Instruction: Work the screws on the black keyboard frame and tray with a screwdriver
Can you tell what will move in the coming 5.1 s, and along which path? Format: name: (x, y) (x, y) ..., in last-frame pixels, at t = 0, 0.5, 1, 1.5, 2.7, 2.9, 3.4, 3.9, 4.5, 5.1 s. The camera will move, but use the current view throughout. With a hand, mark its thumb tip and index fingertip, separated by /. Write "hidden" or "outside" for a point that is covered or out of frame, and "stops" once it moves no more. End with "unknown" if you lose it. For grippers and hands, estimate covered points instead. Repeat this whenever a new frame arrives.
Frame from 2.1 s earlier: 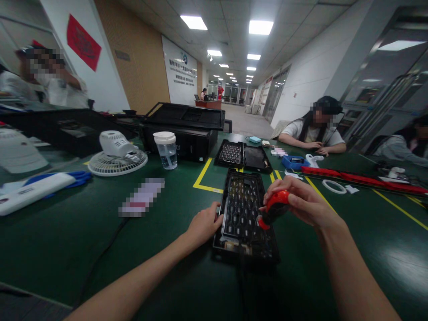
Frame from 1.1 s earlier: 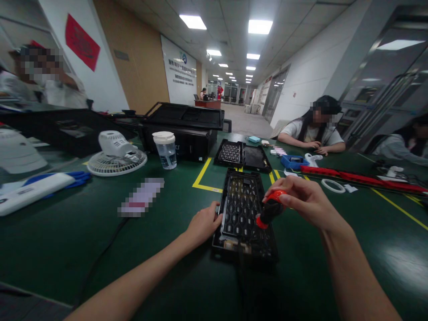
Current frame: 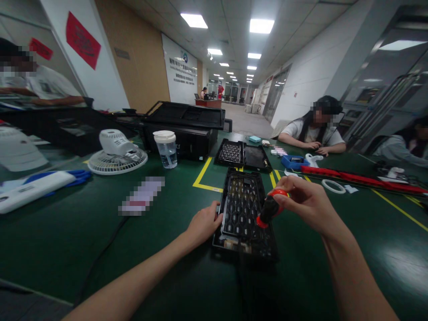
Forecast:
right hand: (275, 198)/(283, 201) (272, 197)/(281, 200) (270, 196)/(283, 200) (267, 198)/(281, 202) (285, 189)/(280, 201) (284, 190)/(275, 201) (285, 195)/(275, 201) (284, 196)/(275, 198) (282, 200)/(275, 198) (278, 197)/(278, 195)

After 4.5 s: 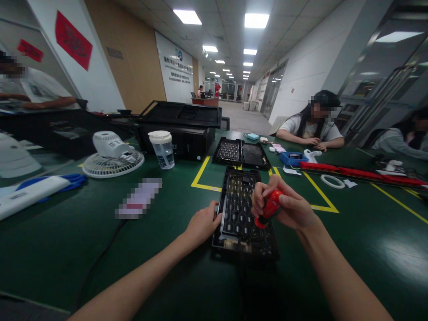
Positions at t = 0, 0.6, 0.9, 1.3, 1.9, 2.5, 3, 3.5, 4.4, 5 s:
right hand: (280, 198)/(273, 196) (275, 195)/(275, 193) (272, 193)/(275, 191) (269, 192)/(273, 191) (263, 190)/(272, 191) (260, 192)/(269, 192) (261, 189)/(273, 190) (266, 192)/(269, 189) (285, 186)/(277, 200) (283, 190)/(275, 198)

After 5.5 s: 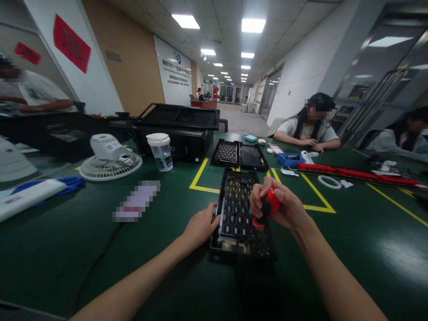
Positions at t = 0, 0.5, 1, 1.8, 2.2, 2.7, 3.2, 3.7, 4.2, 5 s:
right hand: (275, 192)/(269, 197) (273, 189)/(271, 193) (270, 189)/(273, 192) (270, 190)/(274, 192) (268, 190)/(274, 194) (263, 189)/(275, 195) (261, 186)/(274, 195) (262, 184)/(278, 197) (259, 188)/(272, 198) (277, 191)/(271, 205)

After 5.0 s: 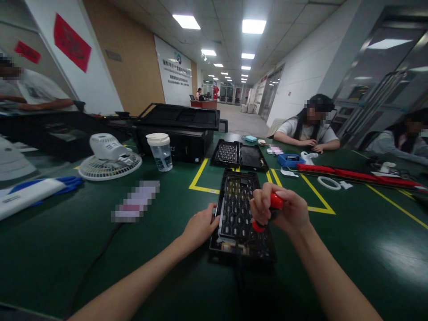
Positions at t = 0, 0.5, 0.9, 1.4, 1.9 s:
right hand: (277, 192)/(271, 207) (281, 190)/(275, 203) (279, 192)/(270, 199) (275, 193)/(269, 196) (274, 191)/(273, 193)

